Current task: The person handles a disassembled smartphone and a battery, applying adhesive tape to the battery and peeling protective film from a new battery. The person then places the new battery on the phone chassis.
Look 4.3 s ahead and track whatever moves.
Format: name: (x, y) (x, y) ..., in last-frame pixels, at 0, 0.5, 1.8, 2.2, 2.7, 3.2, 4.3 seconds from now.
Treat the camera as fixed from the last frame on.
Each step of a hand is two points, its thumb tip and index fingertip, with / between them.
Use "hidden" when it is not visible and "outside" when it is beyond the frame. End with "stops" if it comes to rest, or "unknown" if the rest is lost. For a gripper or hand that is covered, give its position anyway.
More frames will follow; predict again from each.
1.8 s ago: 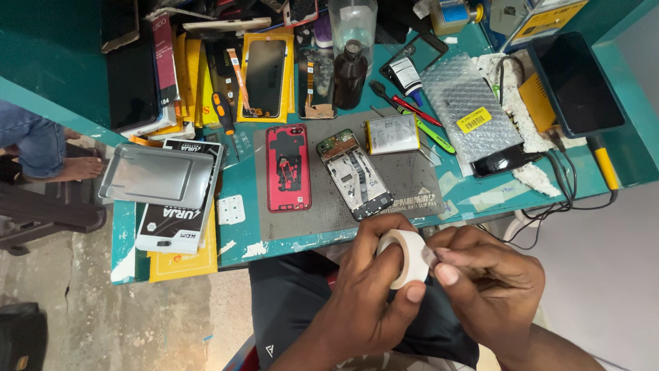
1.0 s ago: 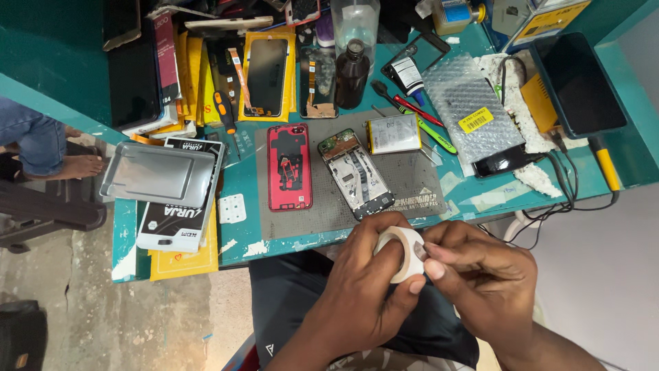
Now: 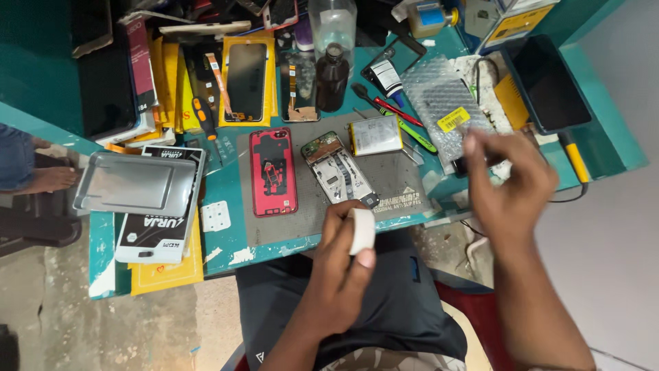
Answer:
white tape roll: (361, 231) (374, 235) (359, 239) (347, 267) (311, 293) (394, 249) (399, 280)
left hand: (370, 248)/(370, 216) (390, 259)/(381, 228) (377, 262)/(362, 237) (364, 283)/(352, 267) (325, 302)/(323, 294) (333, 260)/(268, 227) (411, 303)/(394, 288)
right hand: (471, 144)/(475, 140) (429, 206)/(442, 195) (382, 253)/(377, 230) (371, 282)/(371, 276) (336, 302)/(334, 293) (412, 220)/(427, 220) (417, 260)/(417, 252)

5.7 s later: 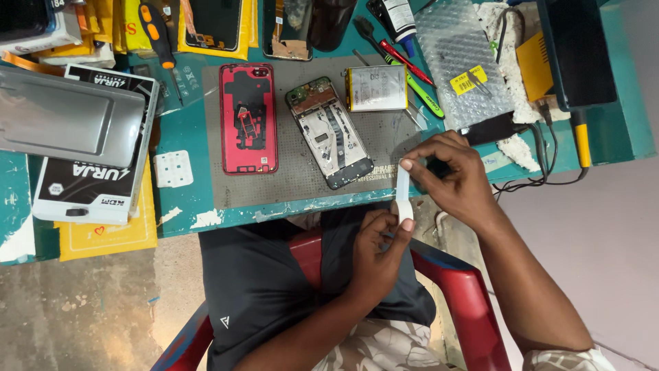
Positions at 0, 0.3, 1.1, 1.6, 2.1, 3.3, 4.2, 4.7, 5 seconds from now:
white tape roll: (402, 214) (410, 223) (405, 217) hidden hidden (364, 237) (368, 213) (370, 207) (371, 212)
silver battery with yellow edges: (377, 89) (377, 89) (377, 89) (377, 89) (395, 79) (356, 165) stops
open phone chassis: (329, 133) (329, 133) (329, 133) (334, 133) (320, 126) (294, 116) stops
left hand: (411, 225)/(406, 227) (420, 241)/(411, 225) (419, 207)/(415, 220) (373, 201)/(375, 186) (370, 175)/(374, 169) (372, 250)/(356, 204) (382, 227)/(358, 194) (380, 216)/(351, 210) (383, 221)/(356, 220)
right hand: (404, 166)/(409, 162) (444, 175)/(443, 172) (483, 123)/(479, 118) (414, 114)/(422, 76) (402, 110)/(411, 62) (384, 203)/(381, 193) (369, 168)/(375, 161) (368, 161)/(374, 155) (369, 162)/(375, 156)

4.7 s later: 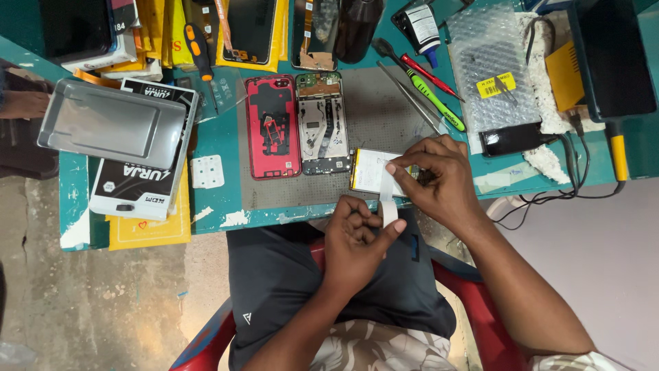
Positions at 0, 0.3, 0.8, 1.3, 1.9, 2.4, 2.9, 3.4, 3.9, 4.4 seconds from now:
small metal blade: (504, 88) (504, 88) (504, 88) (504, 88) (504, 88) (498, 95) (409, 197) (389, 205) (390, 204) (395, 205)
left hand: (398, 225)/(369, 216) (401, 229)/(374, 227) (403, 225)/(375, 217) (403, 228)/(374, 217) (399, 229)/(372, 220) (399, 230)/(371, 214) (400, 235)/(367, 181) (400, 237)/(367, 181) (397, 237)/(367, 179) (400, 237)/(364, 171)
right hand: (389, 170)/(396, 165) (390, 171)/(397, 166) (390, 167)/(396, 163) (401, 193)/(389, 178) (417, 184)/(419, 149) (506, 111)/(513, 106) (422, 208)/(411, 196) (411, 227)/(390, 204) (413, 226)/(387, 204) (413, 228)/(394, 205)

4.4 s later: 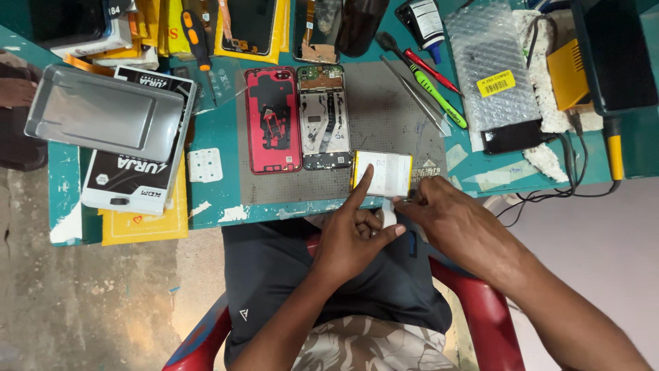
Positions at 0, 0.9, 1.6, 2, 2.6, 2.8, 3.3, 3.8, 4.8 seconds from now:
white tape roll: (387, 217) (385, 218) (387, 218) (387, 219) (385, 219) (385, 220) (385, 220) (386, 246) hidden
small metal blade: (397, 201) (389, 198) (401, 201) (397, 201) (393, 202) (393, 203) (396, 205) (453, 147) (465, 145)
left hand: (401, 233)/(365, 166) (398, 238)/(365, 164) (399, 239)/(366, 164) (400, 238)/(366, 165) (397, 236)/(367, 164) (397, 237)/(368, 165) (395, 240)/(366, 164) (392, 268)/(375, 185) (458, 67)/(512, 32)
right hand: (415, 224)/(395, 201) (408, 222)/(393, 202) (423, 230)/(401, 201) (421, 227)/(396, 202) (412, 226)/(389, 202) (417, 228)/(391, 201) (419, 232)/(396, 208) (464, 165)/(461, 149) (425, 194)/(432, 177)

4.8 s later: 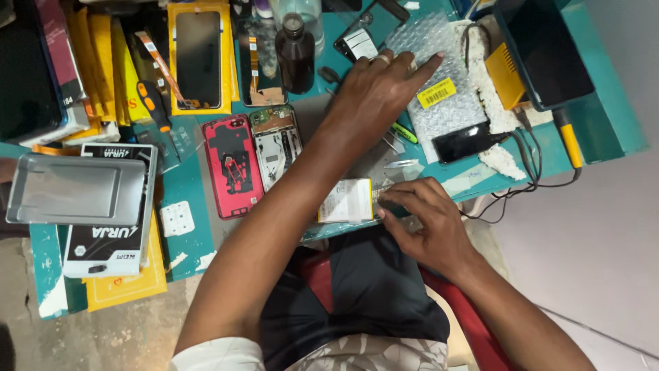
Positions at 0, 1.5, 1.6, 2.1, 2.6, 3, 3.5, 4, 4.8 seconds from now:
silver battery with yellow edges: (345, 201) (347, 190) (347, 188) (343, 184) (344, 186) stops
white tape strip: (354, 201) (354, 201) (354, 201) (353, 181) (352, 184) (320, 151) (363, 234) (372, 244) (363, 163)
left hand: (395, 89)/(434, 51) (345, 215)/(351, 196) (341, 214)/(351, 193) (344, 210)/(350, 192) (347, 197)/(347, 191) (303, 147)/(305, 148) (341, 239)/(335, 230) (328, 280)/(311, 238) (212, 95)/(150, 73)
right hand: (382, 214)/(385, 197) (377, 210)/(363, 184) (375, 210)/(364, 184) (372, 206)/(369, 185) (371, 209)/(365, 171) (378, 211)/(370, 160) (364, 230)/(365, 218) (369, 239)/(372, 224) (366, 163)/(364, 154)

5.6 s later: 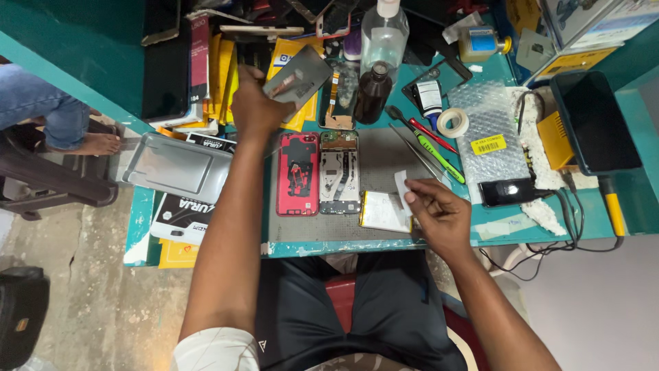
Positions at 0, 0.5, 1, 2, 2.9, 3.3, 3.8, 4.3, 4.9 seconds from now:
white tape strip: (403, 189) (406, 198) (424, 188) (366, 310) (362, 319) (358, 318) (358, 315) (365, 316) (378, 321)
phone display with orange flex cable: (298, 80) (300, 83) (322, 219) outside outside outside outside outside outside
left hand: (297, 104)/(258, 74) (277, 88)/(245, 77) (279, 200)/(281, 166) (354, 355)/(357, 283) (354, 352)/(364, 312) (354, 332)/(356, 332) (348, 320)/(339, 342) (348, 321)/(352, 335) (348, 342)/(360, 322)
right hand: (409, 197)/(409, 185) (410, 198)/(420, 196) (425, 193)/(428, 184) (377, 311)/(384, 299) (376, 324)/(386, 311) (372, 324)/(383, 312) (379, 320)/(380, 311) (392, 322)/(398, 308) (390, 319)/(402, 309)

